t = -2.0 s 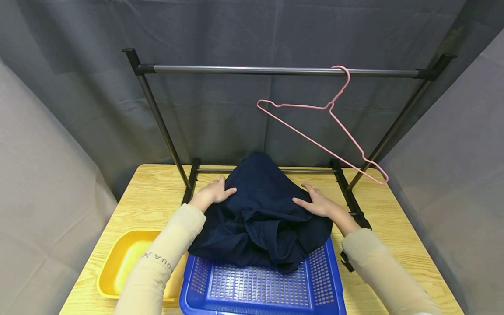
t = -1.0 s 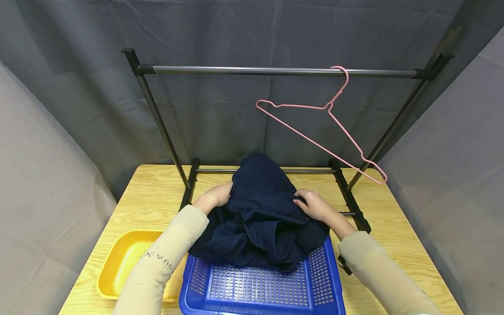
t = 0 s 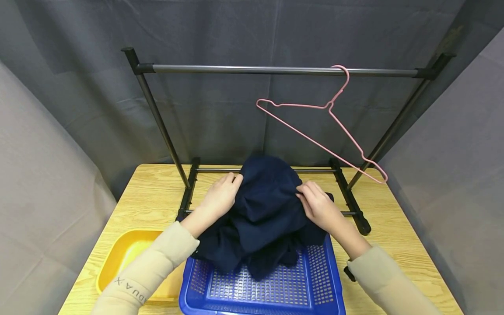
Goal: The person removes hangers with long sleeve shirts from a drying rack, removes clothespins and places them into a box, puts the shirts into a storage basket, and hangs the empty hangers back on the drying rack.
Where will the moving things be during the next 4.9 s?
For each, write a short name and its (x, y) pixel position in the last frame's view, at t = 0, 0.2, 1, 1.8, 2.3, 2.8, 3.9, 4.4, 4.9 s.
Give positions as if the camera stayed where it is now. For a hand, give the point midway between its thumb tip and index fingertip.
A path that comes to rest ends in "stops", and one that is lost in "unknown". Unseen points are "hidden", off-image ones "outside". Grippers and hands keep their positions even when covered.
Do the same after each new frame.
navy blue long-sleeve shirt: (262, 219) (262, 222) (264, 230) (260, 236) stops
left hand: (245, 184) (247, 185) (258, 207) (255, 226) (256, 237) (260, 239) (248, 196) (241, 190) (242, 195)
right hand: (302, 192) (302, 194) (301, 220) (287, 237) (283, 241) (283, 243) (293, 221) (295, 190) (293, 187)

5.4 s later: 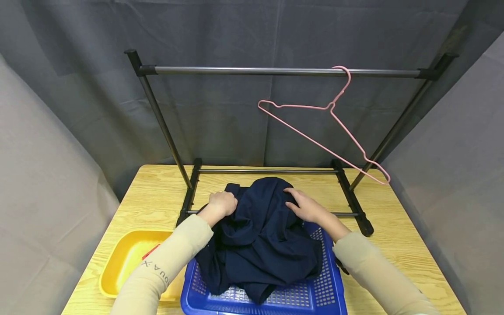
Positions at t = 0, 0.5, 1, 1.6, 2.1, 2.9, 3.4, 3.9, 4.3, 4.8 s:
navy blue long-sleeve shirt: (260, 239) (260, 239) (262, 238) (262, 235) (264, 238) (265, 247) (268, 249) stops
left hand: (241, 199) (238, 196) (243, 187) (244, 185) (251, 195) (258, 220) (266, 241) (268, 250) stops
right hand: (291, 195) (295, 197) (298, 188) (299, 193) (300, 216) (293, 225) (288, 239) (286, 248) (286, 250) (287, 246)

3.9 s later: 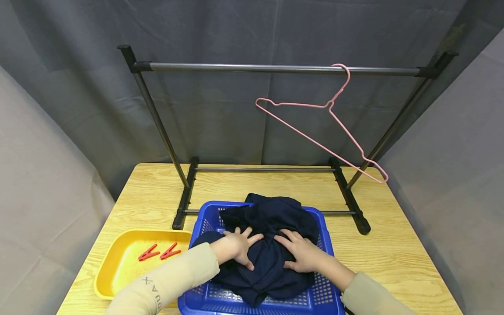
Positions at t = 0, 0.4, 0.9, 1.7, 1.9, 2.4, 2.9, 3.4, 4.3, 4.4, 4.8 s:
left hand: (266, 249) (267, 251) (266, 249) (265, 249) (266, 249) (266, 249) (266, 250) (262, 253) (249, 246) (250, 249) (259, 252)
right hand: (284, 247) (284, 249) (285, 245) (286, 191) (284, 195) (284, 200) (287, 216) (290, 236) (287, 254) (286, 254) (283, 255)

